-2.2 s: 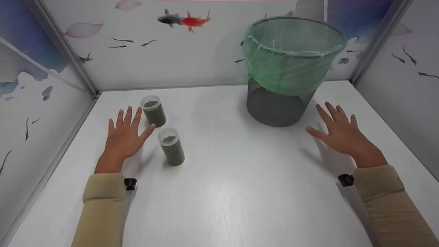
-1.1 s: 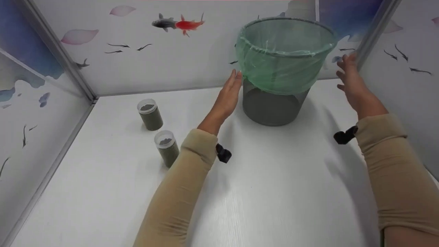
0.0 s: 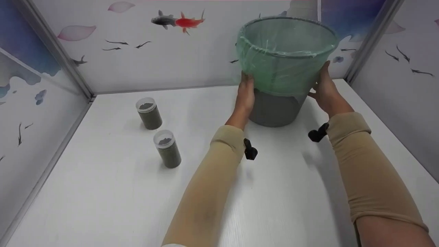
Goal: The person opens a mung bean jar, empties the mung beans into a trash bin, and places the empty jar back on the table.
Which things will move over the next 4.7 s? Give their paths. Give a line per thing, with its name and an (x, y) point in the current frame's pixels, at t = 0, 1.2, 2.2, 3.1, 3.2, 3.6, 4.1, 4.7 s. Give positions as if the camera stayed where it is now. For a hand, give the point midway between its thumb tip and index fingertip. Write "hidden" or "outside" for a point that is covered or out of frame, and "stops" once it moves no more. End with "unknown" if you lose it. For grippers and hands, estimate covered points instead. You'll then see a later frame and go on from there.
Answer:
gray trash bin with green liner: (283, 70) (265, 76) (244, 85) (236, 86) (235, 86) (232, 86) stops
left hand: (249, 71) (233, 83) (211, 94) (203, 97) (201, 98) (196, 95) (194, 96) (172, 86)
right hand: (323, 61) (305, 71) (286, 80) (278, 86) (277, 86) (273, 88) stops

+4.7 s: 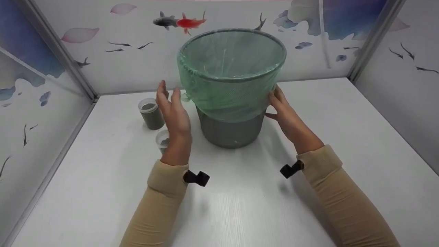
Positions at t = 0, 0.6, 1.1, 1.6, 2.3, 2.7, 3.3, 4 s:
clear lidded jar of mung beans: (164, 143) (164, 143) (170, 149) (171, 150) (208, 149) (227, 157) stops
left hand: (173, 86) (155, 118) (182, 146) (183, 146) (217, 146) (238, 155) (242, 157) (241, 159)

